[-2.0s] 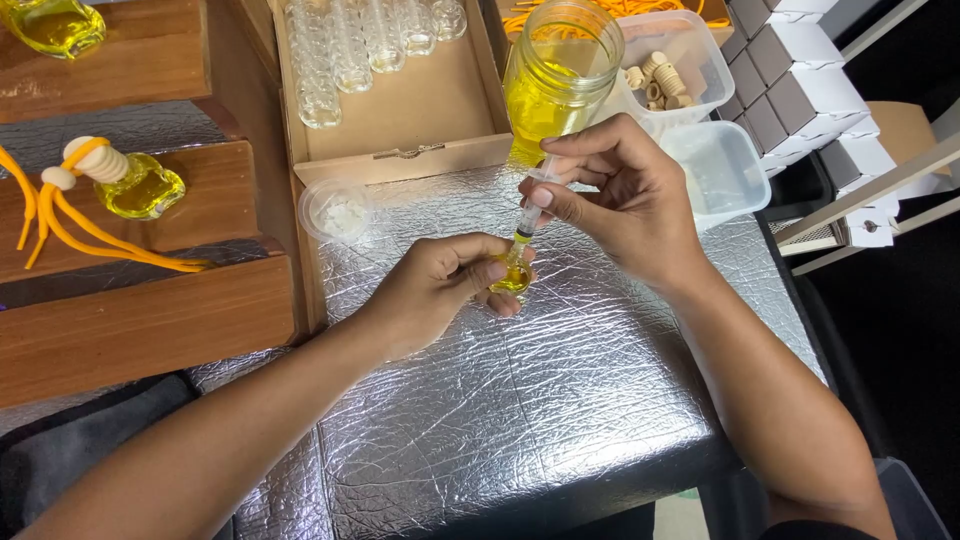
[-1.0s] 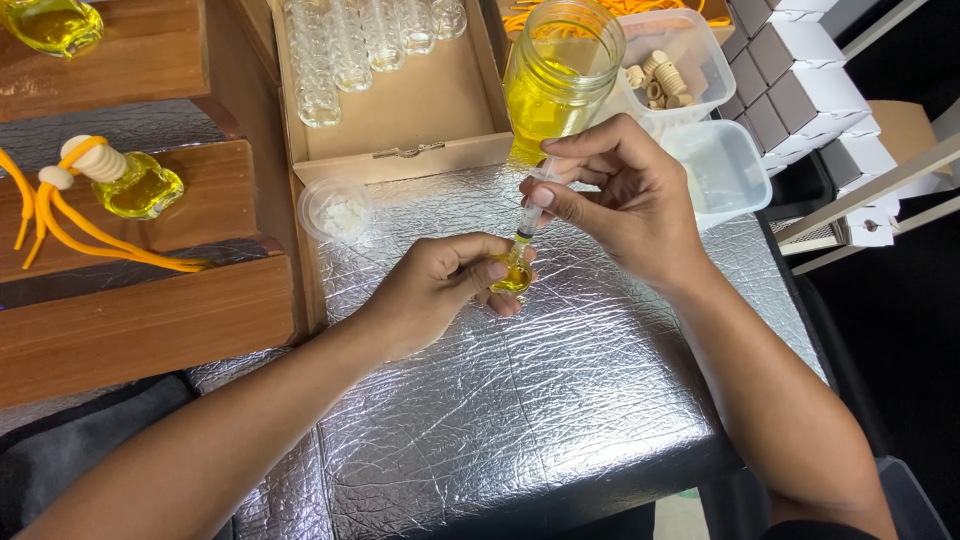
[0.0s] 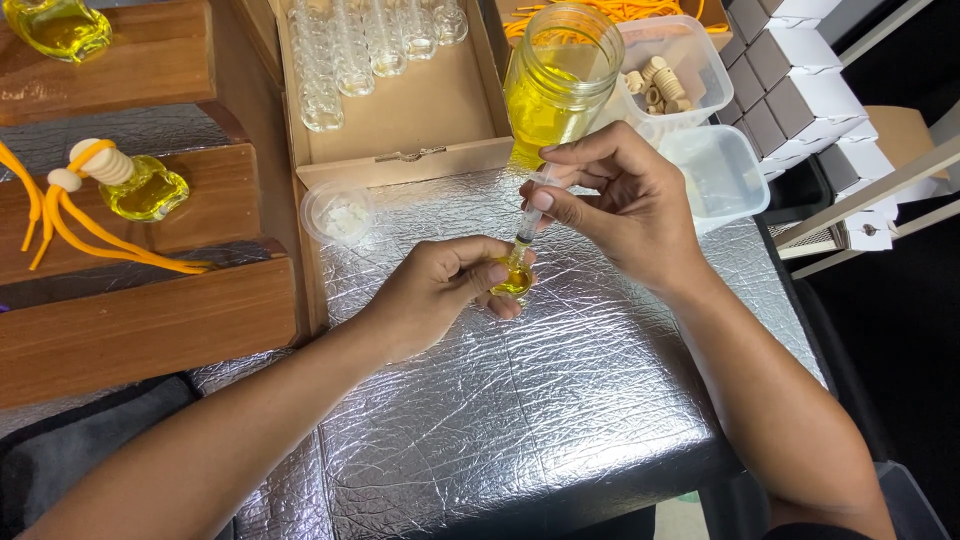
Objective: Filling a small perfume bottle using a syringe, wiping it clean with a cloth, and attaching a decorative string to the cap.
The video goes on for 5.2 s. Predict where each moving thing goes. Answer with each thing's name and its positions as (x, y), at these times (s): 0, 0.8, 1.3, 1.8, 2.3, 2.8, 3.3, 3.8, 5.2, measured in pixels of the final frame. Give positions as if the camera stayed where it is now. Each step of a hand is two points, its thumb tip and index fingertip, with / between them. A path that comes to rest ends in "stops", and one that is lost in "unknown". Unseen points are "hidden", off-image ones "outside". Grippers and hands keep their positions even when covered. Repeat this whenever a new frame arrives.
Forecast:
clear plastic syringe: (535, 206) (537, 206) (537, 207) (536, 208) (537, 208) (538, 209) (557, 184) (720, 128) hidden
left hand: (507, 268)/(529, 264) (506, 269)/(528, 264) (505, 268)/(530, 263) (504, 271)/(530, 263) (503, 272)/(528, 265) (503, 270)/(529, 265) (502, 267)/(526, 241) (508, 281)/(530, 236) (503, 266)/(507, 201)
right hand: (540, 199)/(548, 153) (539, 198)/(546, 154) (538, 200)/(546, 155) (540, 199)/(546, 161) (544, 200)/(549, 165) (546, 200)/(550, 168) (564, 156)/(579, 114) (735, 88)/(778, 80) (552, 261)/(541, 223)

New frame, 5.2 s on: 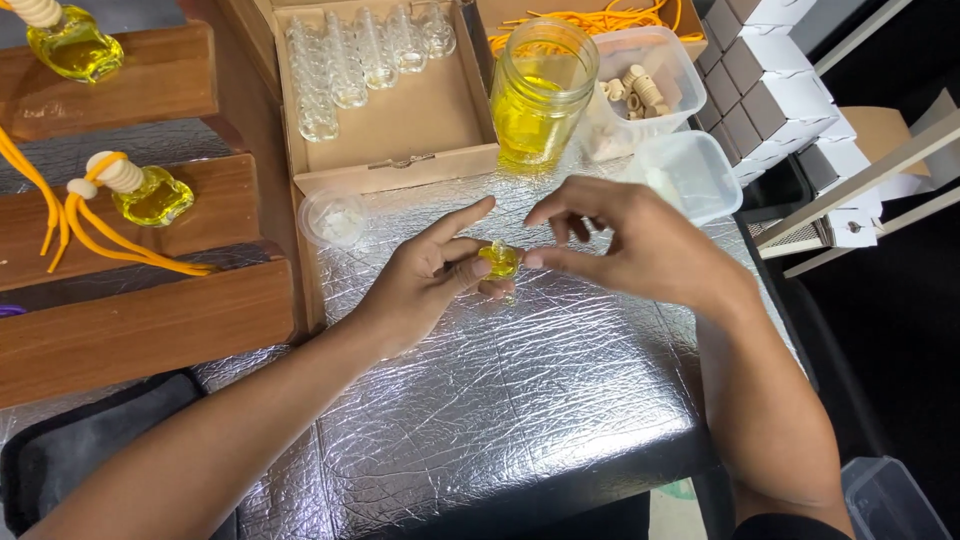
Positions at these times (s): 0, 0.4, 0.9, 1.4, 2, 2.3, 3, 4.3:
small glass perfume bottle with yellow liquid: (499, 260) (498, 258) (494, 248) (492, 250) (495, 265) (495, 289) (486, 311) (485, 283)
left hand: (490, 262)/(494, 202) (488, 260)/(492, 202) (494, 269)/(503, 233) (487, 272)/(488, 247) (495, 287)/(489, 258) (498, 313)/(493, 287) (487, 337)/(479, 311) (481, 308)/(477, 287)
right hand: (535, 256)/(524, 221) (519, 275)/(507, 253) (517, 263)/(504, 244) (517, 270)/(506, 248) (506, 212)/(500, 193) (385, 215)/(378, 212) (371, 203)/(353, 216) (511, 237)/(499, 229)

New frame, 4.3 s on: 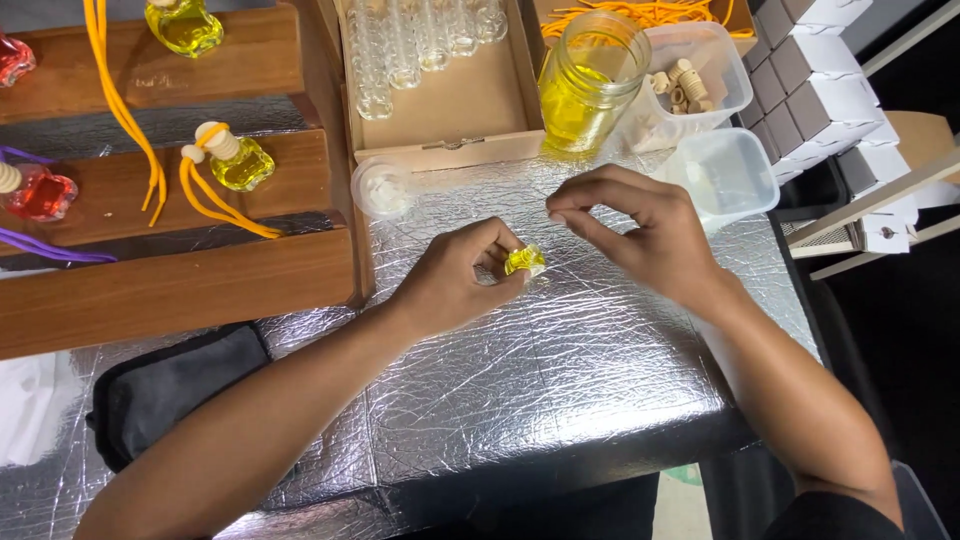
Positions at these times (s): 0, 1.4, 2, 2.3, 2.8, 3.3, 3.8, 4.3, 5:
small glass perfume bottle with yellow liquid: (525, 261) (521, 249) (524, 247) (527, 250) (540, 238) (563, 202) (555, 213) (560, 207) (590, 189)
dark gray cloth with yellow-green underside: (177, 390) (177, 390) (177, 390) (177, 390) (177, 390) (177, 390) (234, 412) (373, 416) (539, 246)
tiny translucent plastic stopper: (557, 218) (523, 231) (523, 228) (526, 233) (542, 217) hidden hidden hidden hidden
left hand: (520, 283)/(516, 264) (523, 268)/(518, 252) (524, 258)/(519, 244) (526, 265)/(522, 250) (532, 257)/(532, 232) (564, 276)/(574, 243) (232, 412)/(244, 389) (415, 478)/(431, 417) (583, 283)/(579, 233)
right hand: (556, 218)/(547, 211) (523, 272)/(521, 228) (522, 270)/(524, 221) (524, 266)/(527, 227) (531, 256)/(539, 206) (555, 227)/(577, 173) (542, 231)/(565, 182) (546, 223)/(574, 181) (576, 207)/(615, 176)

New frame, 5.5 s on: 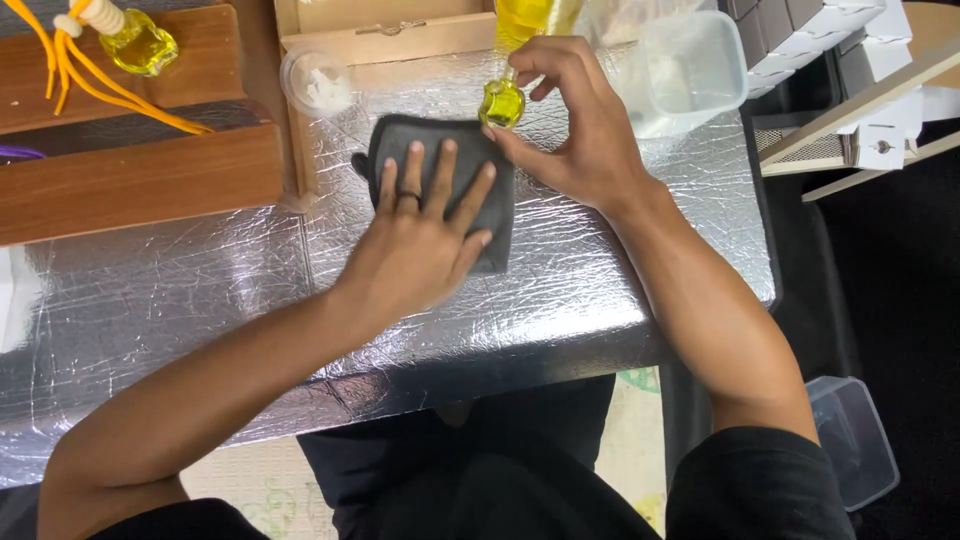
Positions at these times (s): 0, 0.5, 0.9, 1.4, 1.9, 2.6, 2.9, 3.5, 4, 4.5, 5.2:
small glass perfume bottle with yellow liquid: (501, 102) (465, 155) (454, 208) (450, 184) (462, 171) (462, 175) (460, 180) (457, 179) hidden hidden (452, 187)
dark gray cloth with yellow-green underside: (441, 192) (460, 228) (463, 242) (477, 228) stops
left hand: (488, 236)/(485, 167) (478, 249)/(474, 193) (416, 184)/(425, 149) (409, 172)/(396, 127) (441, 182)/(462, 163) (447, 186)/(450, 168) (453, 195)/(463, 178) (440, 177)/(426, 181) (458, 196)/(450, 171) (455, 203)/(445, 178) (436, 186)/(466, 170)
right hand: (488, 129)/(512, 63) (460, 186)/(469, 112) (471, 240)/(442, 180) (462, 209)/(439, 154) (462, 194)/(453, 135) (465, 196)/(456, 137) (458, 212)/(445, 157) (452, 205)/(449, 146) (445, 216)/(445, 163) (443, 209)/(447, 161) (445, 212)/(443, 150)

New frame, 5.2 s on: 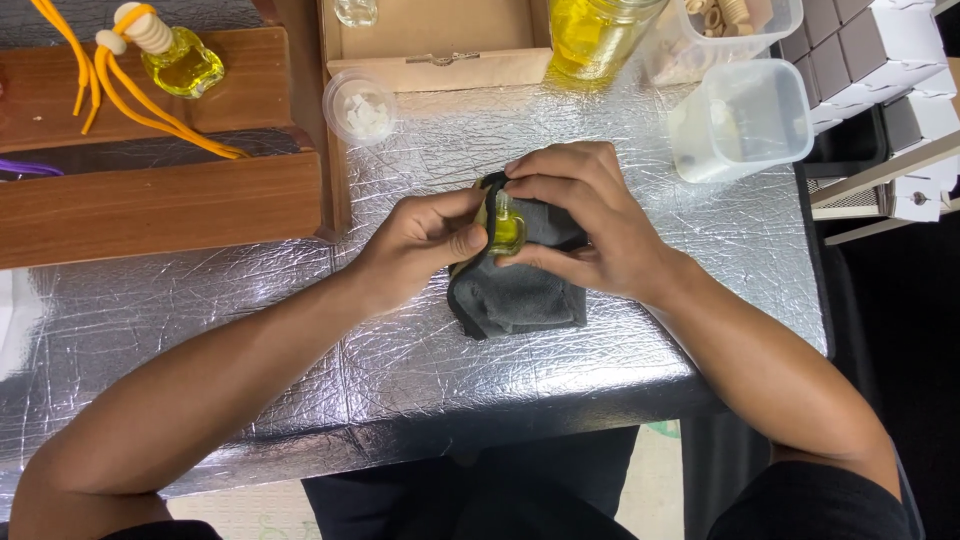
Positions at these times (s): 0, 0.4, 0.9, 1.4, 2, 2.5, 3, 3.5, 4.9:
small glass perfume bottle with yellow liquid: (507, 228) (508, 235) (502, 227) (510, 238) (508, 226) (530, 209) (529, 214) (531, 212) (523, 209)
left hand: (489, 227)/(520, 210) (507, 264)/(522, 212) (504, 251)/(512, 208) (500, 228)/(511, 213) (485, 208)/(485, 209) (447, 207)/(506, 181) (491, 211)/(506, 206) (498, 226)/(503, 203) (491, 216)/(492, 213)
right hand: (497, 255)/(505, 191) (491, 263)/(494, 209) (501, 242)/(495, 201) (512, 260)/(499, 212) (510, 257)/(524, 204) (539, 232)/(539, 182) (535, 239)/(536, 189) (534, 237)/(533, 187) (528, 240)/(525, 186)

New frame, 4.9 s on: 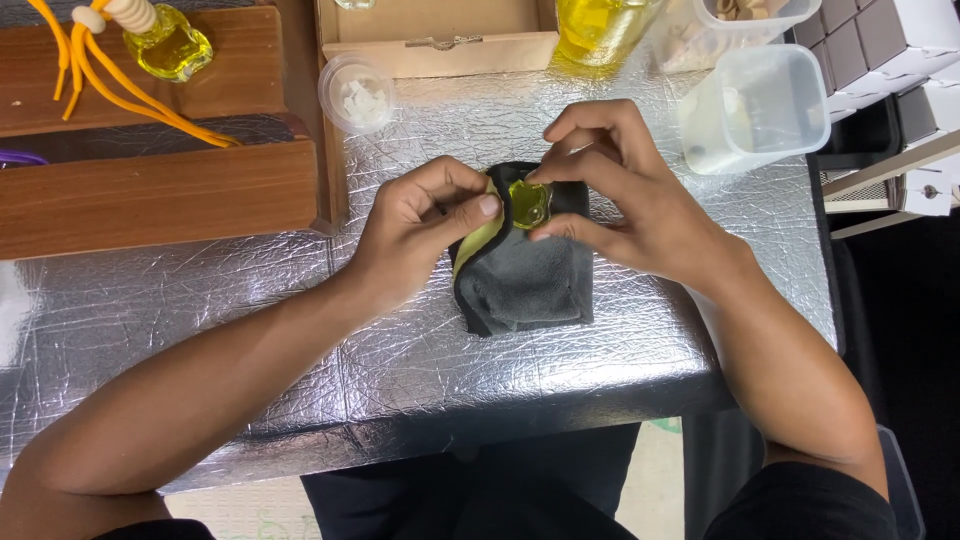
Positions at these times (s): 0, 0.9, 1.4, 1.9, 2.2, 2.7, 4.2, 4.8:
small glass perfume bottle with yellow liquid: (528, 202) (519, 217) (515, 228) (521, 195) (517, 221) hidden hidden hidden
left hand: (494, 209)/(495, 206) (498, 221)/(512, 197) (502, 222)/(505, 199) (502, 218)/(508, 191) (503, 224)/(504, 204) (502, 219)/(497, 192) (519, 246)/(525, 217) (517, 245)/(519, 218)
right hand: (532, 235)/(530, 178) (512, 257)/(538, 197) (520, 258)/(517, 185) (509, 221)/(514, 150) (507, 261)/(503, 173) (515, 246)/(504, 167) (541, 201)/(551, 206) (535, 210)/(543, 205)

